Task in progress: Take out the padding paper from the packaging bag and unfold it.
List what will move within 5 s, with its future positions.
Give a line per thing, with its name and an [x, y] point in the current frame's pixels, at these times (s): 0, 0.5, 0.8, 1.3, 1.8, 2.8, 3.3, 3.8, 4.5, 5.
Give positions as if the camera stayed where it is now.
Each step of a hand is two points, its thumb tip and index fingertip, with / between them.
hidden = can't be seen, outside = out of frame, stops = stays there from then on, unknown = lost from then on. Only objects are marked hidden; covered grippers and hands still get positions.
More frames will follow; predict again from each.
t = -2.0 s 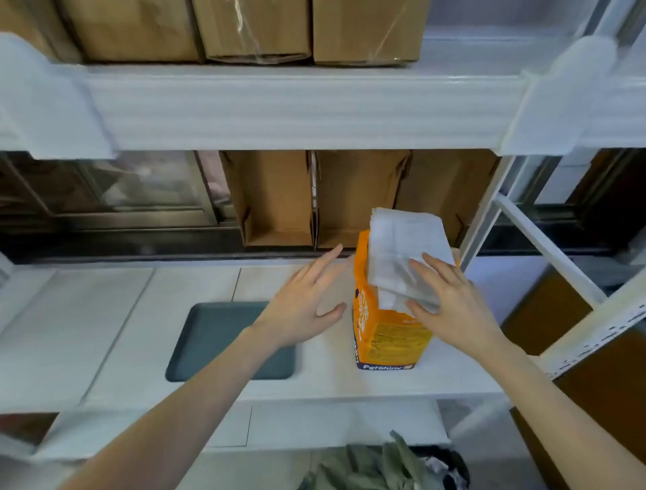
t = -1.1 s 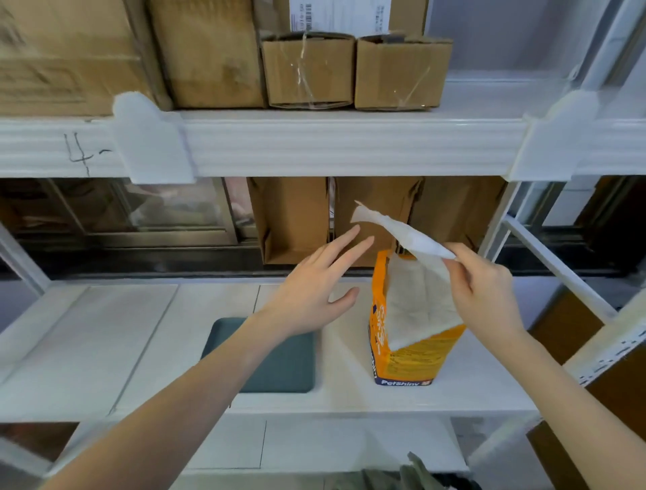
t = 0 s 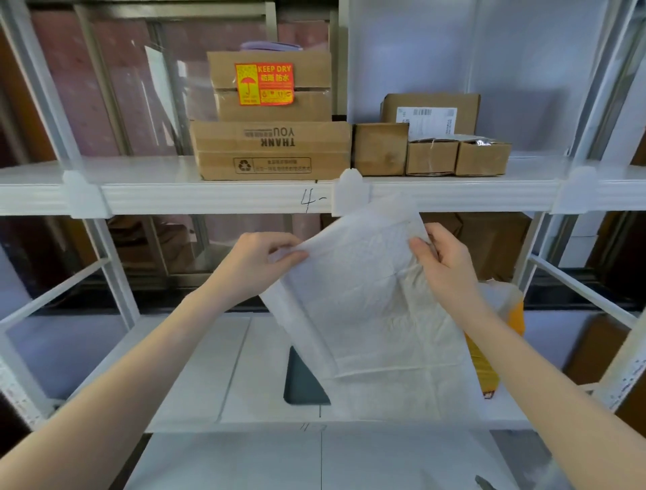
gray and white padding paper: [371, 313] [283, 356] [299, 359] [296, 370] [318, 332] [326, 341] [350, 327] [359, 346] [318, 361] [388, 397]
left hand: [305, 252]/[305, 257] [322, 245]/[288, 263] [318, 234]/[292, 257] [302, 249]/[298, 265] [248, 273]/[250, 274] [246, 249]/[242, 260] [258, 255]/[254, 232] [331, 254]/[333, 269] [296, 251]/[282, 243] [309, 297]/[304, 276]
right hand: [410, 238]/[403, 236] [297, 276]/[315, 245] [295, 295]/[314, 227] [359, 253]/[351, 266] [388, 253]/[406, 244] [422, 243]/[404, 225] [421, 226]/[402, 214] [385, 245]/[380, 231] [387, 312]/[375, 290] [376, 302]/[382, 285]

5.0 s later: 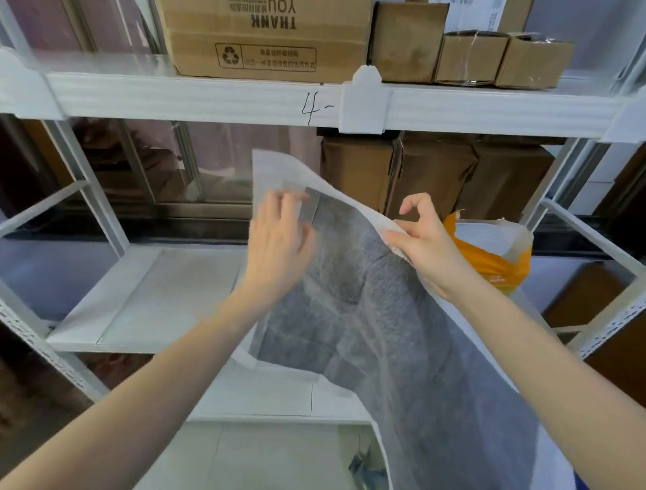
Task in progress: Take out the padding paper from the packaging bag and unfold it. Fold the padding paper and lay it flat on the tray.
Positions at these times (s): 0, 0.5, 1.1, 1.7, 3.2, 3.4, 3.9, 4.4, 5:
gray and white padding paper: [389, 333] [373, 360] [359, 307] [375, 312] [383, 305] [375, 323] [361, 338] [354, 309] [351, 282]
left hand: [306, 226]/[301, 202] [347, 236]/[333, 255] [340, 255]/[349, 259] [376, 362]/[356, 332] [302, 334]/[302, 325] [288, 320]/[288, 309] [253, 281]/[254, 282] [250, 249]/[250, 252] [261, 221]/[251, 220]
right hand: [383, 234]/[393, 214] [356, 253]/[368, 217] [380, 197]/[351, 199] [397, 206]/[357, 174] [453, 288]/[442, 287] [461, 288]/[452, 281] [468, 281]/[464, 272] [471, 259]/[468, 271] [446, 237]/[455, 248]

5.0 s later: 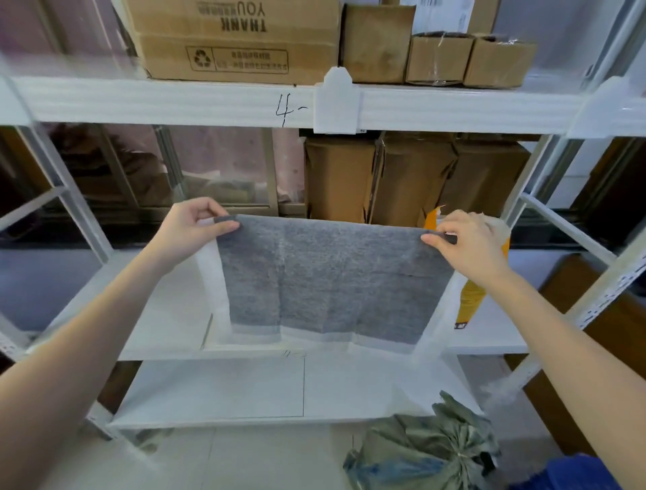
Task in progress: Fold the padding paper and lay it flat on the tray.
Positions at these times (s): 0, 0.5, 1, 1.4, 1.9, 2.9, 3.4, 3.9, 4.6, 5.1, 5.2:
gray and white padding paper: [331, 281] [291, 254] [330, 292] [348, 316] [327, 313] [328, 292] [324, 278] [318, 231] [319, 306] stops
left hand: [240, 224]/[230, 223] [343, 153]/[352, 151] [290, 191]/[266, 146] [278, 263]/[290, 289] [273, 241]/[272, 227] [267, 241]/[260, 237] [273, 236]/[275, 240] [268, 211]/[275, 220] [276, 334]/[276, 321] [311, 309]/[310, 296] [316, 312]/[312, 298]
right hand: [422, 234]/[431, 244] [318, 245]/[333, 210] [351, 237]/[354, 228] [372, 230]/[377, 219] [377, 262]/[405, 232] [395, 246]/[405, 258] [387, 252]/[386, 253] [363, 236]/[363, 239] [363, 331]/[357, 325] [331, 312]/[332, 293] [328, 314]/[332, 294]

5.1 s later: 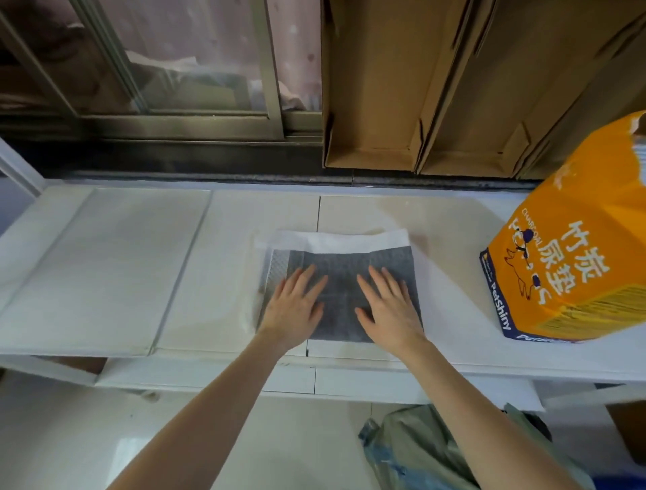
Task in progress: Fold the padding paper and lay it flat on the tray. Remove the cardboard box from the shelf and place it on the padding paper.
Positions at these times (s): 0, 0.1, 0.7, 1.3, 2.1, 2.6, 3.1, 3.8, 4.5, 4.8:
left hand: [324, 300]/[325, 272] [333, 303]/[329, 273] [330, 278]/[319, 211] unknown
right hand: [358, 304]/[361, 271] [353, 305]/[361, 270] [356, 268]/[375, 198] unknown

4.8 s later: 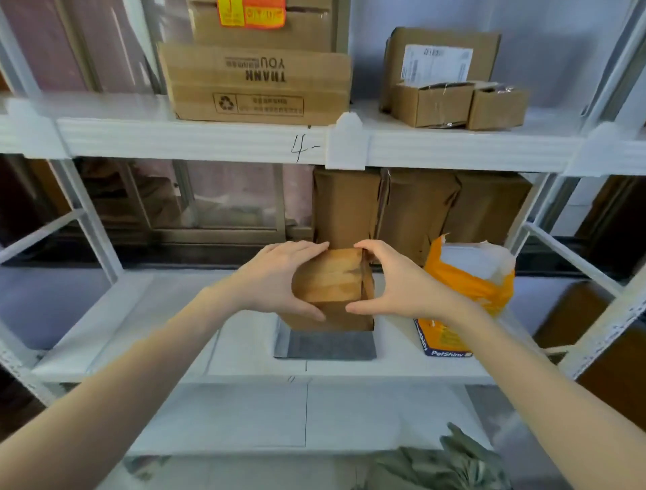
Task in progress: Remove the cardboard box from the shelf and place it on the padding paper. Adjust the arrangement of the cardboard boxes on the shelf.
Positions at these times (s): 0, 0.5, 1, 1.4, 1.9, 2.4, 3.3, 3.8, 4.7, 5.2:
stained brown cardboard box: [329, 288] [338, 303] [330, 310] [330, 315] [330, 316] [332, 303] stops
wide THANK YOU cardboard box: [257, 85] [257, 85] [257, 85] [257, 85] [257, 85] [257, 85] [257, 85] [257, 85] [205, 78] [101, 76]
cardboard box with KEEP DRY sticker: [262, 22] [262, 22] [262, 22] [262, 22] [262, 22] [262, 22] [262, 22] [262, 22] [213, 9] [134, 14]
left hand: [329, 316]/[331, 240] [308, 311]/[305, 274] [303, 323]/[302, 292] [313, 333]/[317, 306] [315, 338]/[319, 309] [314, 310]/[315, 273] [286, 164]/[292, 91] [312, 93]/[302, 15] [259, 89]/[250, 38] [137, 80]/[132, 37]
right hand: [344, 305]/[350, 243] [348, 314]/[362, 284] [344, 322]/[347, 295] [346, 328]/[343, 299] [342, 332]/[339, 315] [346, 310]/[347, 281] [338, 155]/[324, 101] [328, 90]/[347, 20] [262, 90]/[273, 52] [143, 81]/[158, 46]

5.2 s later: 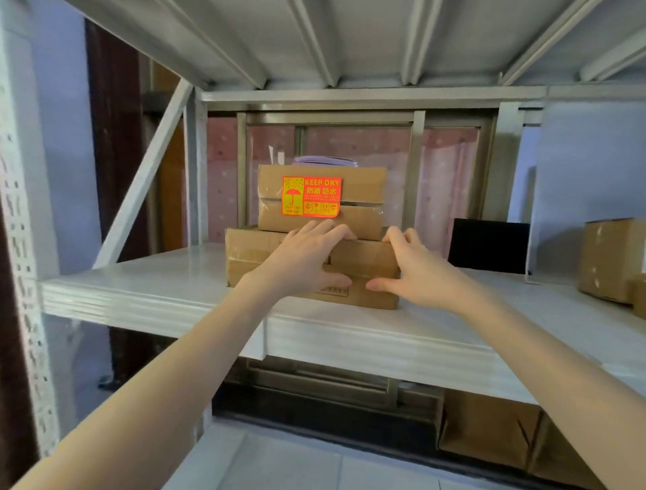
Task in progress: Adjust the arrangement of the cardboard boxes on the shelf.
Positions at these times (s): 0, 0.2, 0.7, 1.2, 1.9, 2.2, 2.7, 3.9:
wide THANK YOU cardboard box: [311, 268] [279, 262] [236, 252] [229, 251] [236, 244] stops
cardboard box with KEEP DRY sticker: [321, 200] [298, 201] [271, 200] [265, 201] [233, 194] stops
small taped cardboard box: [639, 298] [639, 298] [639, 298] [639, 298] [639, 298] [639, 298] [639, 298] [637, 262]
left hand: [354, 278]/[355, 237] [312, 270]/[316, 234] [255, 257]/[259, 226] [241, 256]/[246, 225] [414, 242]/[425, 199] [593, 270]/[597, 220] outside outside
right hand: [362, 281]/[379, 246] [321, 273]/[339, 242] [265, 260]/[282, 235] [250, 257]/[267, 231] [443, 247]/[449, 193] [635, 272]/[638, 207] outside outside

